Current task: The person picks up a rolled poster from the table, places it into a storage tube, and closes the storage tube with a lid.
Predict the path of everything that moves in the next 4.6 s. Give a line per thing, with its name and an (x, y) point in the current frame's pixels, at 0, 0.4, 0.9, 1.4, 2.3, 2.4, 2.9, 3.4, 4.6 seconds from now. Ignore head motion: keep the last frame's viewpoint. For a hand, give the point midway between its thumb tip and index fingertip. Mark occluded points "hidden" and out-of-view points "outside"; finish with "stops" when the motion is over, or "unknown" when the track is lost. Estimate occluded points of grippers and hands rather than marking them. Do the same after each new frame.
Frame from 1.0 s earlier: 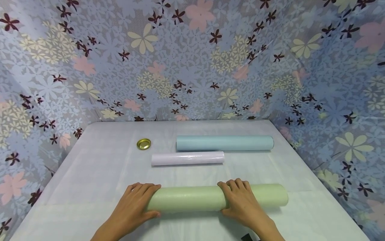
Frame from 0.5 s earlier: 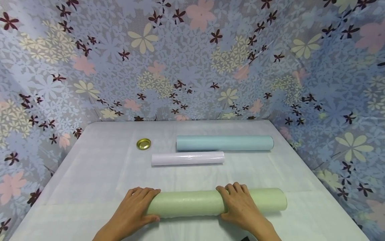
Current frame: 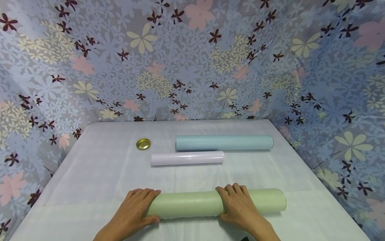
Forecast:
left hand: (165, 204) (166, 204) (168, 203) (166, 183) (175, 153) (176, 152) (179, 150) (181, 153) (183, 158)
right hand: (223, 201) (222, 202) (222, 201) (236, 181) (249, 145) (249, 143) (246, 140) (246, 140) (241, 141)

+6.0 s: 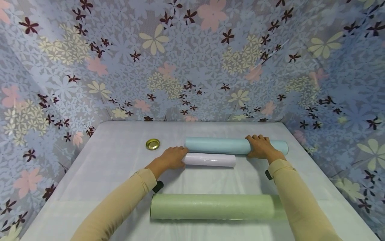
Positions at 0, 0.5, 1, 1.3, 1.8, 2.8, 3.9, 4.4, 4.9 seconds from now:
white rolled poster: (199, 159) (200, 157) (196, 154) (193, 155) (185, 153) (169, 152) (154, 152) (151, 151) (151, 151)
light blue storage tube: (236, 146) (242, 143) (248, 139) (252, 139) (258, 138) (266, 139) (274, 143) (275, 147) (275, 150)
left hand: (192, 159) (191, 157) (186, 154) (184, 155) (175, 154) (160, 154) (144, 153) (141, 153) (140, 152)
right hand: (251, 147) (257, 143) (263, 139) (267, 138) (273, 138) (280, 139) (290, 143) (292, 147) (293, 150)

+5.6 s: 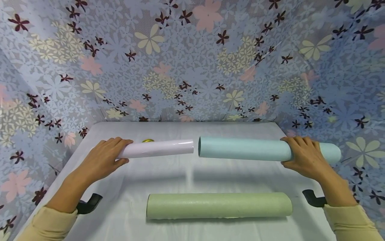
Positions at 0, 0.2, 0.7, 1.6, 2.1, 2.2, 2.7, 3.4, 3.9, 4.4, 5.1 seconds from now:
white rolled poster: (147, 149) (147, 149) (150, 150) (152, 150) (155, 150) (155, 151) (161, 149) (165, 149) (170, 149) (174, 149) (176, 149)
light blue storage tube: (268, 150) (268, 150) (267, 151) (266, 151) (264, 151) (264, 151) (262, 151) (259, 151) (256, 152) (253, 151) (249, 151)
left hand: (136, 152) (137, 152) (139, 152) (141, 153) (145, 152) (146, 152) (154, 151) (158, 150) (162, 150) (167, 150) (172, 150)
right hand: (286, 151) (286, 151) (284, 152) (283, 151) (281, 151) (281, 151) (279, 151) (277, 151) (275, 151) (272, 151) (267, 150)

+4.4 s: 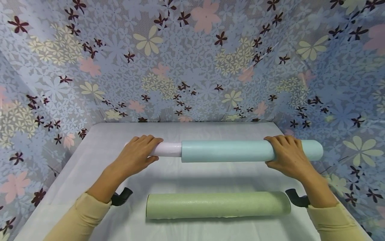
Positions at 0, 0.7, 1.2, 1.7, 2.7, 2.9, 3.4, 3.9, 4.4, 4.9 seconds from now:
light blue storage tube: (251, 151) (247, 151) (245, 151) (243, 150) (245, 150) (245, 150) (248, 151) stops
left hand: (166, 150) (171, 150) (173, 151) (175, 151) (173, 152) (170, 151) (161, 150) (151, 150) (149, 149) (148, 149)
right hand: (270, 150) (265, 150) (263, 150) (261, 149) (263, 150) (263, 150) (266, 150) stops

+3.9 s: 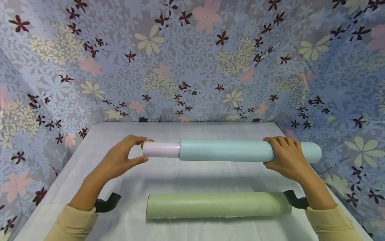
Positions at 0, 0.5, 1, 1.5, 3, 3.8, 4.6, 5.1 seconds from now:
left hand: (152, 150) (149, 149) (149, 149) (152, 149) (175, 149) (181, 149) (159, 139) (156, 137)

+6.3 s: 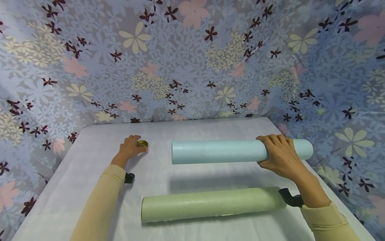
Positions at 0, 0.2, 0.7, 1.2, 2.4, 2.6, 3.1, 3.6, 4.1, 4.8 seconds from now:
gold metal lid: (142, 145) (142, 145) (142, 145) (142, 146) (136, 141) (136, 142) (133, 145) (137, 152) (148, 156) (161, 156)
left hand: (150, 141) (149, 142) (150, 143) (149, 144) (145, 140) (145, 140) (144, 142) (149, 148) (157, 153) (168, 153)

